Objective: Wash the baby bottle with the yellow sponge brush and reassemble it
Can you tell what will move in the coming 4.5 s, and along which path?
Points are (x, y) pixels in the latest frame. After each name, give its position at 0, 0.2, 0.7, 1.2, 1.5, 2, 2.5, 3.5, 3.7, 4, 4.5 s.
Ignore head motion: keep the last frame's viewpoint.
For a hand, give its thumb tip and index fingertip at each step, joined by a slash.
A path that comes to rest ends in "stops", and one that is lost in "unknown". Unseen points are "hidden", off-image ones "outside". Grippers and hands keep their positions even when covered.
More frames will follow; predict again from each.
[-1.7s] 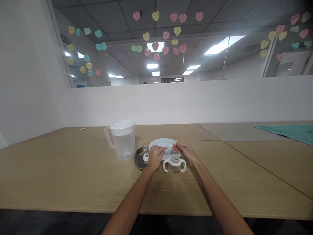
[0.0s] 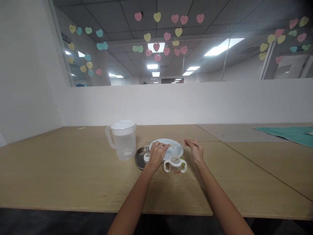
white bottle collar ring: (147, 157) (147, 157) (147, 157) (147, 157) (147, 157) (147, 157) (147, 157) (156, 141) (170, 147) (176, 153) (184, 151)
bottle nipple with weighted straw: (167, 146) (167, 145) (162, 146) (164, 145) (161, 132) (167, 136) (175, 157) (175, 157) (177, 155) (179, 152) (182, 148)
thin wire straw brush: (178, 144) (181, 143) (185, 145) (181, 147) (183, 148) (181, 148) (177, 148) (165, 151) stops
left hand: (168, 148)/(171, 146) (168, 148)/(171, 146) (160, 147)/(164, 146) (164, 147)/(166, 146) (164, 136)/(165, 134) (170, 142)/(171, 140) (165, 152)/(172, 151) (155, 148)/(157, 142) (166, 156)/(171, 150) (174, 163)/(180, 158) (178, 164)/(186, 160)
right hand: (187, 140)/(185, 143) (193, 139)/(191, 141) (199, 140)/(195, 141) (189, 140)/(185, 145) (191, 140)/(187, 142) (191, 140)/(187, 143) (184, 144)/(182, 147) (186, 146)/(184, 142) (174, 156)/(173, 147) (175, 156)/(174, 150) (181, 150)/(183, 150)

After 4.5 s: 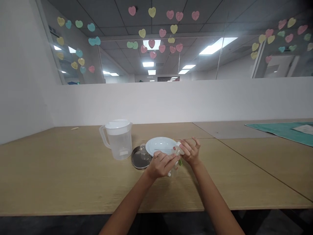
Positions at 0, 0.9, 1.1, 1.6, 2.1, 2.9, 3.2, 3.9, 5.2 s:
clear baby bottle with white handles: (173, 167) (169, 165) (169, 164) (168, 162) (168, 162) (168, 164) (167, 162) (170, 163) (170, 164)
white bottle collar ring: (179, 149) (174, 154) (173, 154) (173, 154) (168, 156) (168, 157) (168, 157) (170, 156) (171, 157)
bottle nipple with weighted straw: (178, 146) (176, 150) (175, 151) (174, 151) (170, 152) stops
left hand: (174, 162)/(181, 158) (170, 157)/(171, 156) (168, 157)/(167, 151) (174, 166)/(168, 145) (173, 166)/(167, 145) (172, 166)/(168, 150) (172, 165)/(170, 152) (172, 166)/(166, 144) (173, 170)/(170, 145)
right hand: (177, 148)/(178, 148) (173, 153)/(172, 149) (172, 154)/(171, 150) (173, 155)/(170, 151) (171, 154)/(166, 153) (174, 157)/(172, 159) (172, 154)/(170, 147) (171, 158)/(168, 152) (168, 158)/(169, 154)

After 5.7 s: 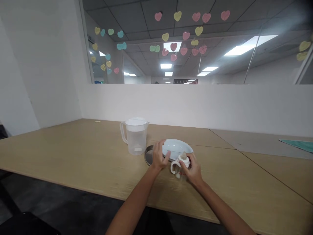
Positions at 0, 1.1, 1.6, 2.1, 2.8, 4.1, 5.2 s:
clear dome bottle cap: (156, 150) (178, 151) (183, 155) (182, 156) (182, 156) (186, 155) (189, 152)
left hand: (169, 153)/(167, 140) (176, 157)/(175, 147) (182, 161)/(184, 151) (181, 159)/(181, 150) (181, 159)/(181, 151) (186, 171)/(182, 148) (187, 169)/(185, 150)
right hand: (180, 161)/(182, 157) (179, 161)/(183, 152) (179, 161)/(183, 152) (181, 160)/(183, 157) (181, 160)/(184, 158) (184, 160)/(188, 149) (189, 155)/(187, 147)

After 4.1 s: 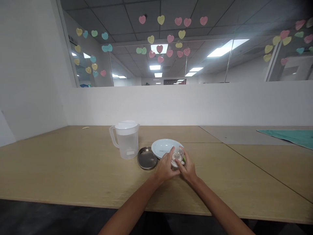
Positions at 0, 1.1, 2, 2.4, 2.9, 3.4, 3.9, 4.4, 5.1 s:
right hand: (176, 160)/(179, 148) (181, 154)/(179, 146) (179, 151)/(176, 145) (180, 150)/(175, 147) (180, 151)/(174, 153) (174, 161)/(175, 153) (176, 160)/(174, 154) (173, 160)/(172, 154) (178, 159)/(177, 146)

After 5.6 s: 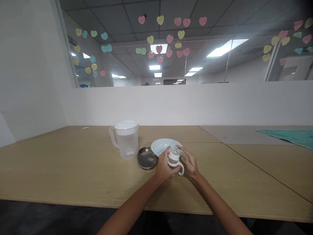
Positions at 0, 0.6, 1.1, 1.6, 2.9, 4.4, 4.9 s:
white bottle collar ring: (174, 156) (180, 148) (183, 134) (178, 143) (179, 141) (179, 142) (178, 145)
bottle nipple with weighted straw: (174, 150) (182, 144) (187, 132) (180, 143) (180, 143) (176, 142) (171, 143)
left hand: (179, 168)/(170, 147) (179, 168)/(170, 148) (179, 168)/(170, 148) (179, 167)/(172, 149) (175, 161)/(171, 148) (179, 146)/(178, 140) (174, 142)/(176, 140)
right hand: (180, 158)/(176, 148) (180, 153)/(181, 144) (182, 136)/(187, 132) (175, 146)/(178, 141) (178, 144)/(180, 136) (177, 146)/(176, 140) (174, 149)/(175, 141)

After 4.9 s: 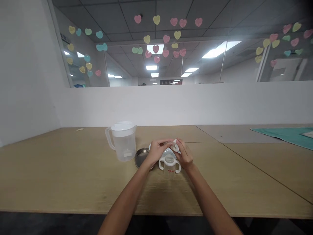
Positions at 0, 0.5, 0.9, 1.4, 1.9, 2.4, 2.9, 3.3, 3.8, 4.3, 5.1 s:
white bottle collar ring: (176, 146) (174, 150) (170, 152) (170, 152) (170, 152) (170, 152) (170, 152) (170, 152) (170, 152) hidden hidden
translucent pitcher with white lid: (124, 142) (124, 142) (124, 140) (136, 138) (140, 135) (134, 134) (127, 137) (124, 139) stops
left hand: (173, 143)/(174, 141) (161, 151)/(160, 152) (134, 143)/(114, 143) (139, 148)/(127, 138) (142, 149)/(126, 138) (140, 146)/(120, 139) (136, 145)/(116, 143) (133, 145)/(113, 144) (135, 145)/(113, 143) (166, 152)/(164, 155) (156, 149)/(159, 147)
right hand: (172, 150)/(173, 141) (170, 151)/(175, 149) (172, 154)/(173, 153) (180, 145)/(181, 143) (185, 146)/(184, 146) (183, 152)/(183, 156) (181, 157)/(182, 159) (181, 158)/(181, 159) (181, 158)/(181, 159) (180, 156)/(182, 158) (183, 156)/(183, 157)

